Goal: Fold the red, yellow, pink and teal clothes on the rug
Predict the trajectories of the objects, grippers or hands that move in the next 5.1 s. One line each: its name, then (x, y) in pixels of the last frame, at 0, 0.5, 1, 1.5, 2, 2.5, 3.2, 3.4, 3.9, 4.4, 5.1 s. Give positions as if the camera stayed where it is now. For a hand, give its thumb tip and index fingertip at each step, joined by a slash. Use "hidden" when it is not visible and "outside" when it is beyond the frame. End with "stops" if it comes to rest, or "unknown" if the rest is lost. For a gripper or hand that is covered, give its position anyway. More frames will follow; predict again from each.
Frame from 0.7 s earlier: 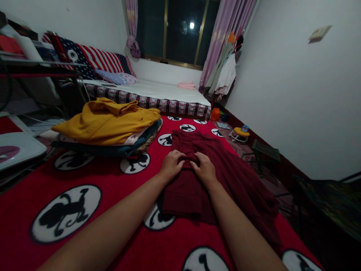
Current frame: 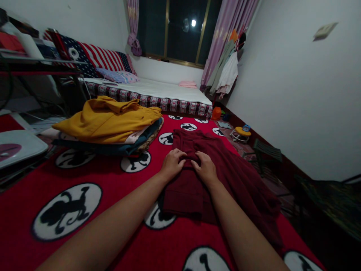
dark red sweatshirt: (218, 176) (218, 176) (218, 176) (215, 175) (219, 177) (209, 175) (203, 176) (202, 177) (202, 176) (200, 172) (209, 178)
left hand: (184, 160)/(188, 157) (184, 160)/(188, 157) (184, 160)/(188, 157) (175, 150)/(177, 144) (182, 154)/(186, 154) (178, 147)/(181, 146) (190, 156)/(190, 159) (191, 157)/(190, 158) (191, 160)/(190, 156) (189, 161)/(188, 160) (185, 152)/(180, 163)
right hand: (193, 161)/(194, 154) (193, 160)/(194, 154) (193, 161)/(194, 154) (254, 148)/(248, 143) (280, 136)/(263, 126) (222, 150)/(215, 156) (202, 135)/(201, 135) (196, 134)/(200, 137) (193, 138)/(194, 137) (191, 129)/(193, 131) (188, 150)/(192, 151)

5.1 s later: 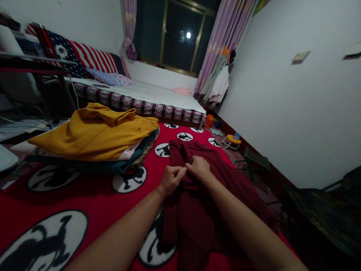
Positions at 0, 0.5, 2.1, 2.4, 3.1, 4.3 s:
left hand: (186, 169)/(180, 180) (181, 156)/(187, 152) (185, 147)/(184, 140) (180, 146)/(180, 141) (185, 148)/(188, 147) (180, 176)/(189, 170)
right hand: (186, 163)/(190, 164) (195, 160)/(196, 161) (210, 175)/(209, 173) (209, 166)/(206, 165) (200, 158)/(196, 156) (186, 168)/(186, 158)

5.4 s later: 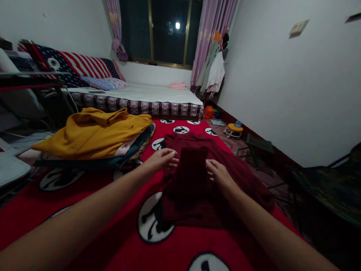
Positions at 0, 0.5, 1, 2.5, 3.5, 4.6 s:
left hand: (178, 158)/(176, 161) (178, 181)/(173, 169) (174, 184)/(169, 184) (183, 161)/(189, 158) (194, 175)/(192, 159) (173, 162)/(168, 152)

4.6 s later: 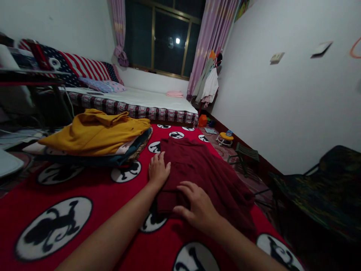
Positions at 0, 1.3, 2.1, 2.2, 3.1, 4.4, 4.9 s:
dark red sweatshirt: (199, 176) (191, 180) (196, 182) (195, 182) (180, 179) (175, 178) (172, 181)
left hand: (168, 162)/(164, 152) (166, 153)/(168, 145) (177, 174)/(181, 171) (180, 178)/(184, 175) (159, 161)/(166, 155) (139, 162)/(138, 168) (161, 149)/(159, 146)
right hand: (178, 205)/(179, 186) (155, 203)/(152, 188) (245, 169)/(247, 167) unknown

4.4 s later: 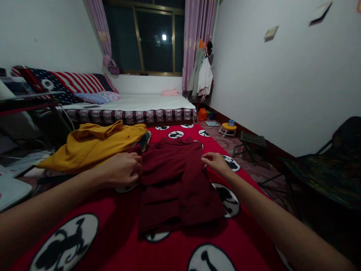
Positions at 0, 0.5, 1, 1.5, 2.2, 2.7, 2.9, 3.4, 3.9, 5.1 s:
dark red sweatshirt: (178, 181) (177, 183) (176, 185) (178, 182) (177, 183) (175, 183) (176, 176) (175, 179) (178, 181) (169, 181)
left hand: (138, 172)/(138, 177) (161, 153)/(159, 150) (156, 153)/(156, 149) (181, 167)/(180, 158) (197, 165)/(201, 168) (192, 170)/(194, 160) (198, 205)/(200, 195) (200, 192)/(200, 191) (203, 196)/(208, 187) (198, 189)/(200, 188)
right hand: (202, 160)/(200, 160) (201, 146)/(198, 142) (195, 141)/(195, 139) (192, 156)/(189, 149) (224, 213)/(220, 204) unknown

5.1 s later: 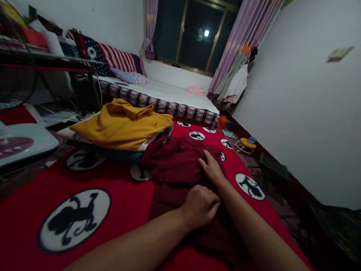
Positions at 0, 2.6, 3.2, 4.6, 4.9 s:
dark red sweatshirt: (186, 184) (198, 191) (195, 193) (212, 200) (204, 202)
left hand: (218, 206)/(220, 205) (181, 168)/(185, 167) (180, 171)/(186, 168) (186, 175)/(189, 172) (187, 170)/(189, 166)
right hand: (201, 158)/(203, 149) (249, 157)/(249, 156) (206, 156)/(205, 154) (275, 180)/(268, 168) (215, 249)/(215, 249)

